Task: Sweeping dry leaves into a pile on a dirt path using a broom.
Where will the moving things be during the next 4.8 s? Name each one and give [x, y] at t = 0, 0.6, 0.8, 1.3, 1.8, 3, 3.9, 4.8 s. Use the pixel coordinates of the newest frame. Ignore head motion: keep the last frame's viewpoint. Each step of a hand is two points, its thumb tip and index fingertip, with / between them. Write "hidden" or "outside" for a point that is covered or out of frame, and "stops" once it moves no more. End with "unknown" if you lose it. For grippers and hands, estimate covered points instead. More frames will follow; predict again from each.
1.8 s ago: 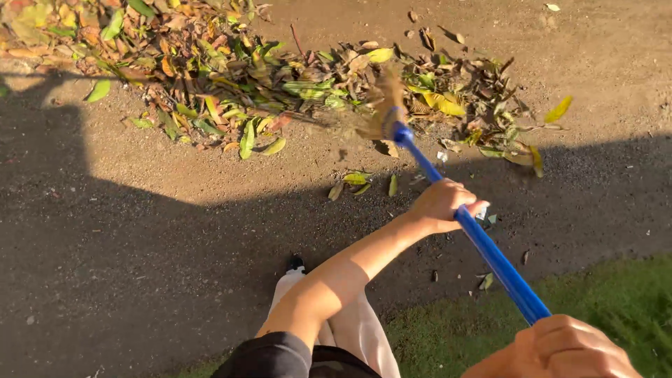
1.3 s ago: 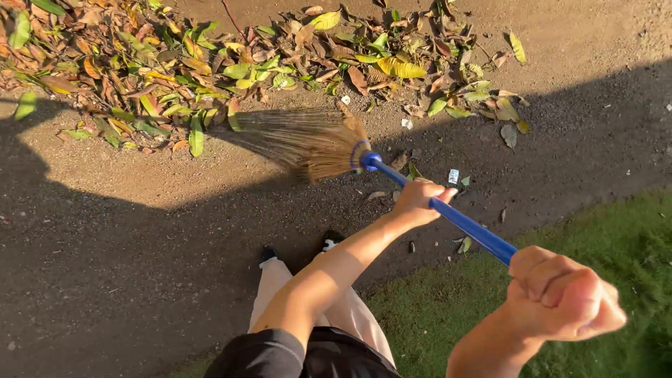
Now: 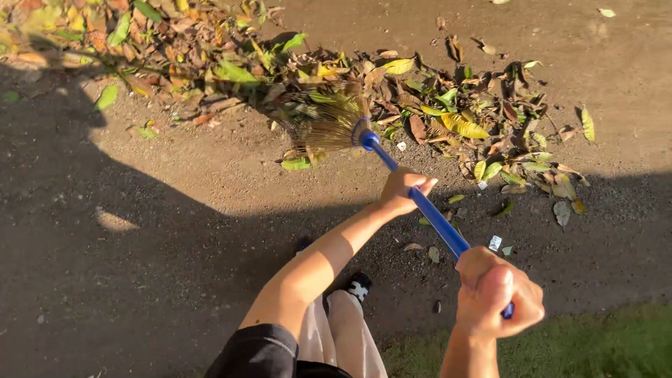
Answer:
blue-handled straw broom: [393, 166] [397, 180] [441, 183] outside [598, 228] [422, 169] [209, 110] outside
pile of dry leaves: [336, 94] [368, 78] [368, 78] [560, 123] [580, 132] [580, 132] [301, 62] outside
left hand: [435, 181]/[419, 196] [443, 195]/[422, 211] [462, 197]/[444, 208] outside/[651, 274] [624, 255]/[593, 262] [488, 172]/[466, 189] [302, 95]/[294, 122] [386, 12]/[382, 37]
right hand: [510, 269]/[487, 294] [616, 306]/[576, 320] [610, 284]/[576, 300] outside outside [563, 344]/[616, 359] [444, 211]/[419, 205] outside

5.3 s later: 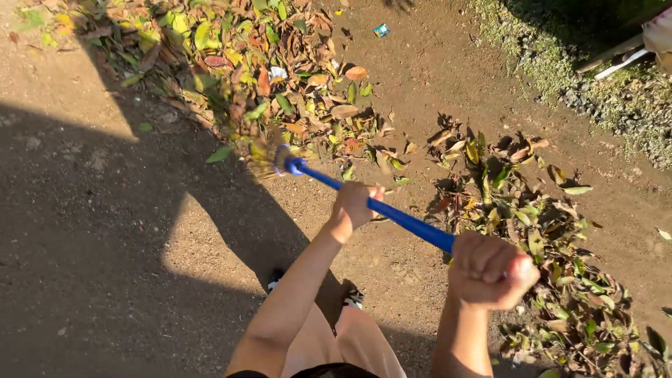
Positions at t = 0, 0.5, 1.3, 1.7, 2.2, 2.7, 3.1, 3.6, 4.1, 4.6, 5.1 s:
blue-handled straw broom: [336, 185] [305, 163] [262, 100] [300, 65] [87, 54] [100, 7] outside outside outside outside [198, 14]
pile of dry leaves: [388, 147] [388, 147] [271, 53] outside outside outside outside outside outside outside outside
left hand: [384, 189]/[372, 210] [354, 170]/[344, 187] [313, 115]/[307, 132] [362, 81]/[360, 93] [162, 71]/[158, 87] [173, 26]/[165, 36] [102, 36]/[91, 36] outside/[164, 10] outside [134, 28]/[124, 32] [268, 83]/[254, 89]
right hand: [523, 264]/[497, 280] [406, 178]/[395, 211] [330, 82]/[324, 119] [413, 82]/[415, 110] [146, 17]/[158, 52] outside outside outside outside outside outside

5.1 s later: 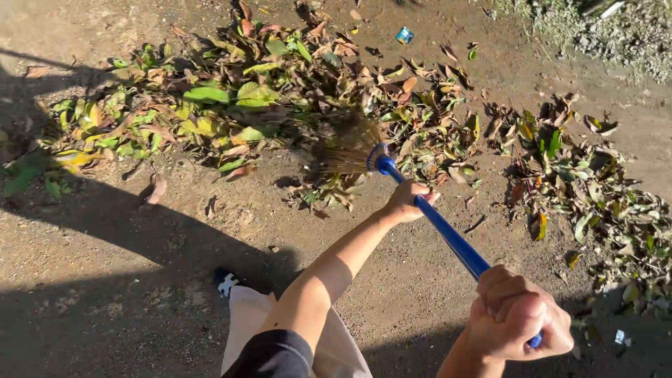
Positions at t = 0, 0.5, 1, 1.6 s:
blue-handled straw broom: [405, 185] [401, 194] [450, 224] [505, 250]
pile of dry leaves: [326, 110] [396, 120] [343, 109] [343, 109]
left hand: [437, 196]/[425, 207] [442, 219]/[421, 217] [480, 250]/[450, 255] [514, 260]/[497, 265]
right hand: [540, 292]/[509, 316] outside/[616, 373] outside outside/[663, 363]

